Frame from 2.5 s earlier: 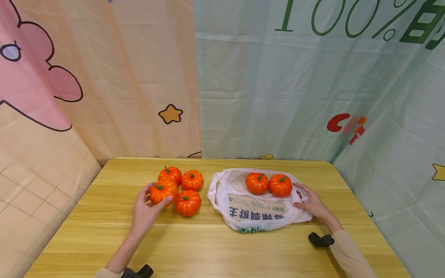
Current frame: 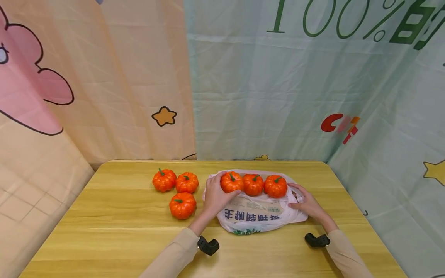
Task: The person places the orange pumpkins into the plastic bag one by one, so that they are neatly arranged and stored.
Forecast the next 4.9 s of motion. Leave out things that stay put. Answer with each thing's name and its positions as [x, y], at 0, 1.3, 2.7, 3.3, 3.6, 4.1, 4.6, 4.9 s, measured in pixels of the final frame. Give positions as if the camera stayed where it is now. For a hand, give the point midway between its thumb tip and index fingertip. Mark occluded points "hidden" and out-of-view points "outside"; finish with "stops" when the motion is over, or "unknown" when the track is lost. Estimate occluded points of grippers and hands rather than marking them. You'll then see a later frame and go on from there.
left hand: [232, 181] [231, 187] [230, 186] [221, 184] [208, 180] [187, 184] [179, 195] [179, 202]

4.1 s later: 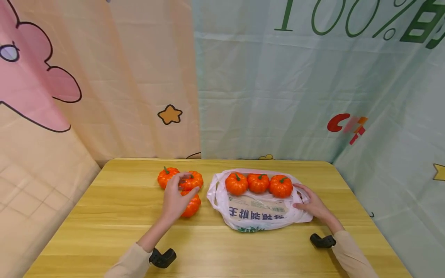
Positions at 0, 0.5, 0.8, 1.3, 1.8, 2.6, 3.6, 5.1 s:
small orange pumpkin: [191, 205] [191, 205] [187, 204] [187, 204] [189, 204] [197, 203] [232, 199] [272, 202]
left hand: [192, 182] [184, 194] [184, 200] [186, 203] [187, 203] [195, 202] [229, 197] [272, 202]

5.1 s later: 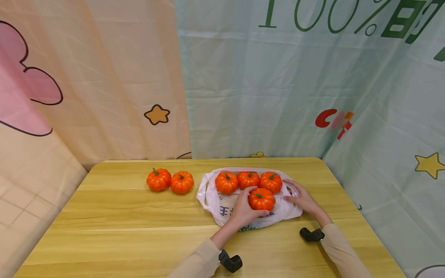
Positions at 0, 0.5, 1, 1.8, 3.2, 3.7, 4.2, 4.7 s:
small orange pumpkin: [261, 200] [269, 203] [272, 205] stops
left hand: [262, 200] [269, 203] [273, 204] [273, 204] [239, 196] [210, 193] [175, 200] [151, 197]

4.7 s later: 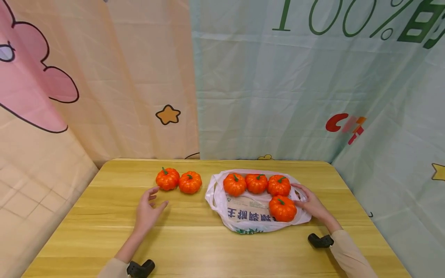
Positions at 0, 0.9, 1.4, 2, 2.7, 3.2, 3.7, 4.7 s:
small orange pumpkin: [168, 179] [167, 178] [167, 179] [167, 179] [163, 181] [162, 184] [167, 185] [205, 187]
left hand: [160, 196] [161, 176] [163, 176] [162, 178] [160, 179] [157, 182] [164, 183] [202, 184]

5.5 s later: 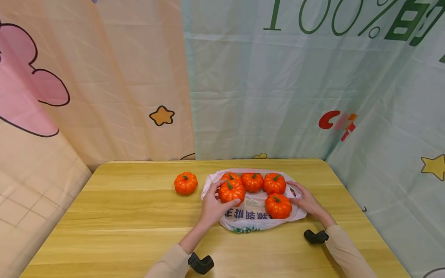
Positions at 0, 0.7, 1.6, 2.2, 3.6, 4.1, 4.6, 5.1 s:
small orange pumpkin: [232, 193] [247, 198] [252, 205] stops
left hand: [231, 191] [247, 197] [253, 203] [251, 202] [227, 197] [200, 187] [182, 182] [180, 181]

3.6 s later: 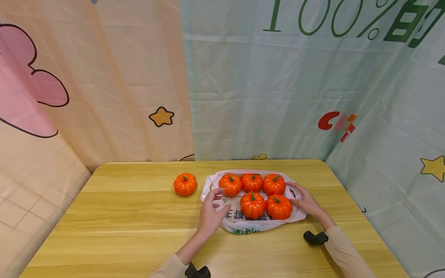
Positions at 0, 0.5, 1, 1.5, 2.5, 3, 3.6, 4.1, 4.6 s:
left hand: [226, 198] [199, 188] [182, 183] [180, 182] [183, 183] [183, 185] stops

